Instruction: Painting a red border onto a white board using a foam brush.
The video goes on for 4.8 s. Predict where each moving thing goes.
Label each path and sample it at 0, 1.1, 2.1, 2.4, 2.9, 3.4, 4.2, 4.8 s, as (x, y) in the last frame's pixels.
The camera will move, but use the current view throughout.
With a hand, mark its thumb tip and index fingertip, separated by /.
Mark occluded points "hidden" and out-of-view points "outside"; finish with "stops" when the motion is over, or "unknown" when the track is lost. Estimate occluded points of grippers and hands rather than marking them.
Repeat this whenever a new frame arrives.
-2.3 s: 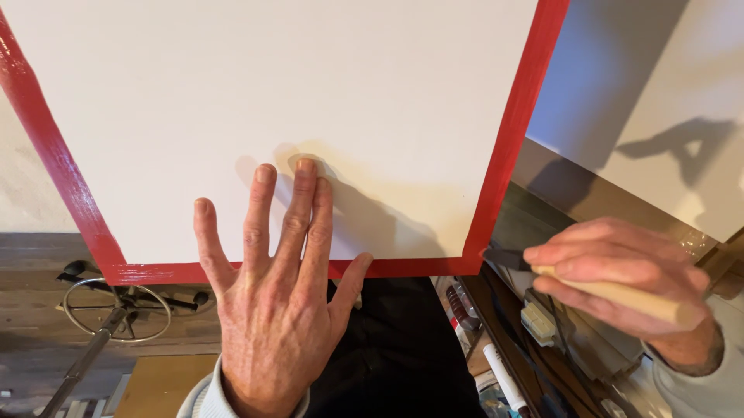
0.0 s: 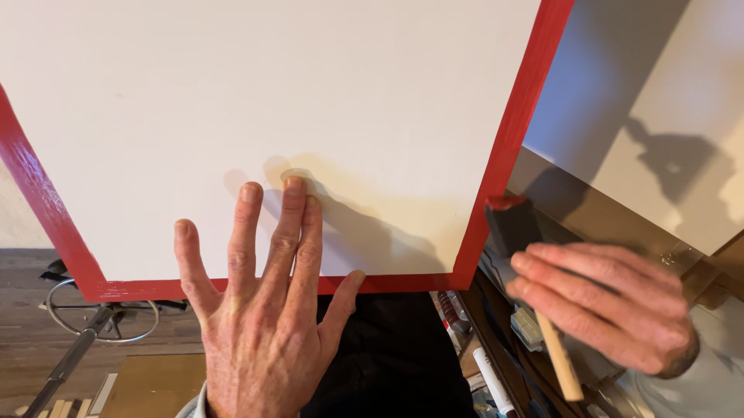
black foam brush with wooden handle: (536, 296) (560, 288) (557, 280) (538, 286) (549, 271) (582, 210) hidden outside
left hand: (358, 277)/(306, 207) (361, 280)/(309, 209) (360, 285)/(308, 210) (358, 284)/(306, 208) (358, 284)/(305, 209) (356, 282)/(304, 207) (346, 345)/(301, 284) unknown
right hand: (650, 306)/(646, 281) (523, 291)/(541, 267) (515, 280)/(531, 250) (508, 293)/(518, 268) (504, 287)/(516, 260) (550, 218)/(564, 194) outside outside

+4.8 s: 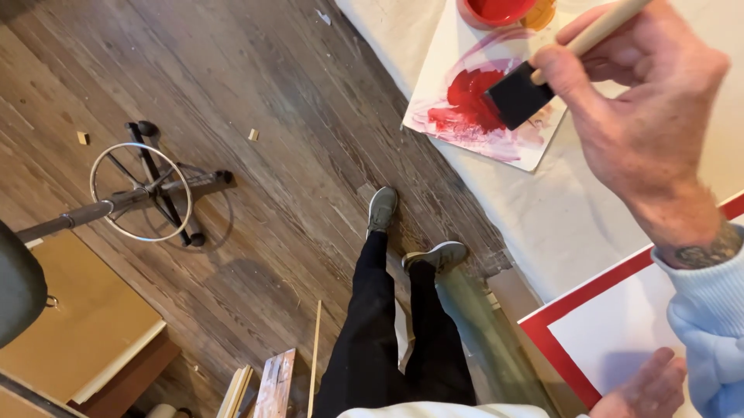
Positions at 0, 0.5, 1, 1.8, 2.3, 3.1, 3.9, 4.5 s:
black foam brush with wooden handle: (575, 49) outside outside outside outside outside outside outside
right hand: (561, 61)/(571, 50) outside outside outside outside outside outside outside

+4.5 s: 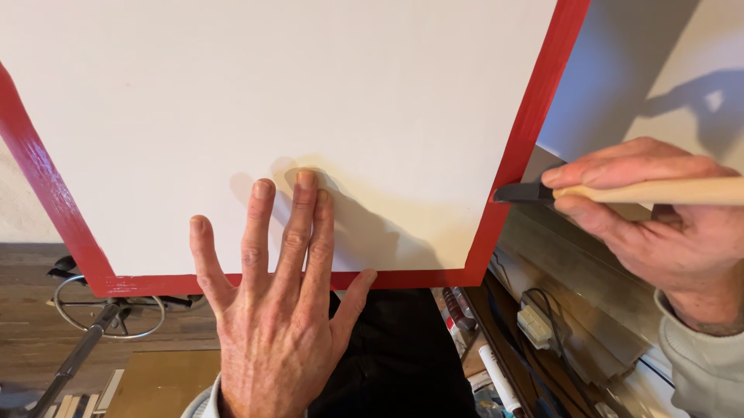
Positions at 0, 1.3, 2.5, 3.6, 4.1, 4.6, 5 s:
black foam brush with wooden handle: (616, 193) (678, 58) (586, 231) outside outside hidden outside
right hand: (564, 198)/(584, 174) (628, 66)/(679, 39) (557, 231)/(563, 199) outside outside unknown

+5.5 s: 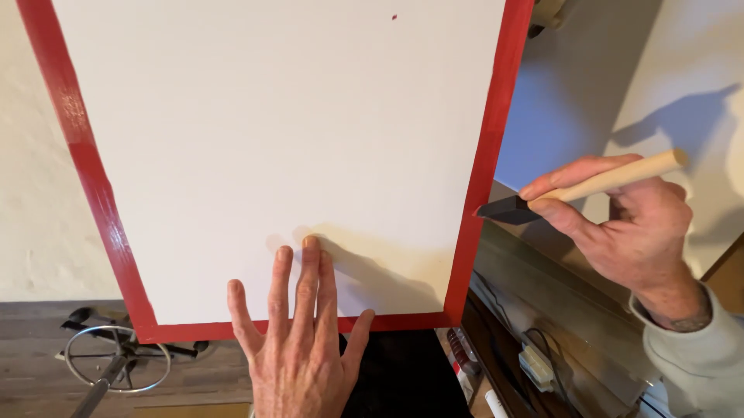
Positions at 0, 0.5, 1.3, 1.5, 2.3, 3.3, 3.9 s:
black foam brush with wooden handle: (575, 190) (564, 195) (559, 198) (580, 197) (542, 236) (582, 128) (585, 76)
right hand: (540, 202)/(555, 176) (532, 206)/(545, 180) (525, 207)/(533, 180) (548, 206)/(560, 179) (507, 242)/(525, 217) (539, 136)/(572, 105) (544, 84)/(572, 58)

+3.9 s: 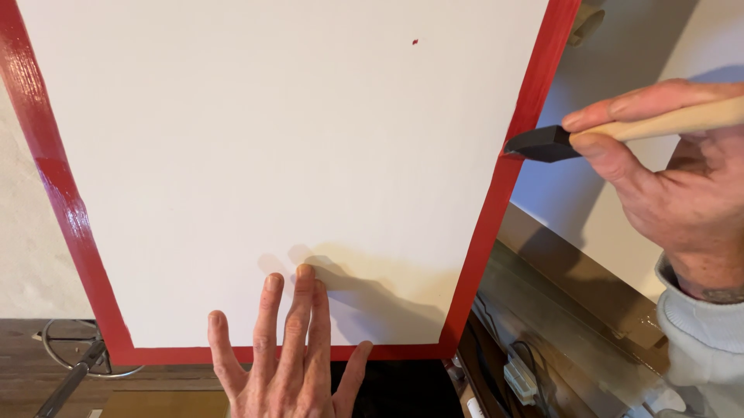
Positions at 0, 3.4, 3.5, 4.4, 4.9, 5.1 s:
black foam brush with wooden handle: (625, 130) outside outside (642, 145) (628, 173) (682, 152)
right hand: (579, 131)/(613, 109) outside outside (604, 157)/(623, 121) (599, 174)/(610, 143) (628, 158)/(647, 132)

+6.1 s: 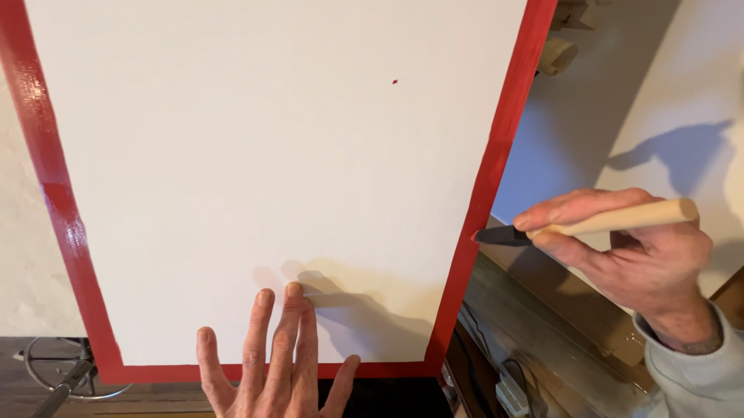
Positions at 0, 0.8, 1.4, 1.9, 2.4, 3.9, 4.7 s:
black foam brush with wooden handle: (579, 225) (594, 175) (612, 95) (640, 24) (591, 239) (600, 187) (628, 56)
right hand: (552, 226)/(562, 203) (548, 177)/(563, 152) (572, 100)/(599, 70) (624, 47)/(634, 21) (558, 240)/(569, 217) (552, 190)/(568, 164) (602, 58)/(635, 35)

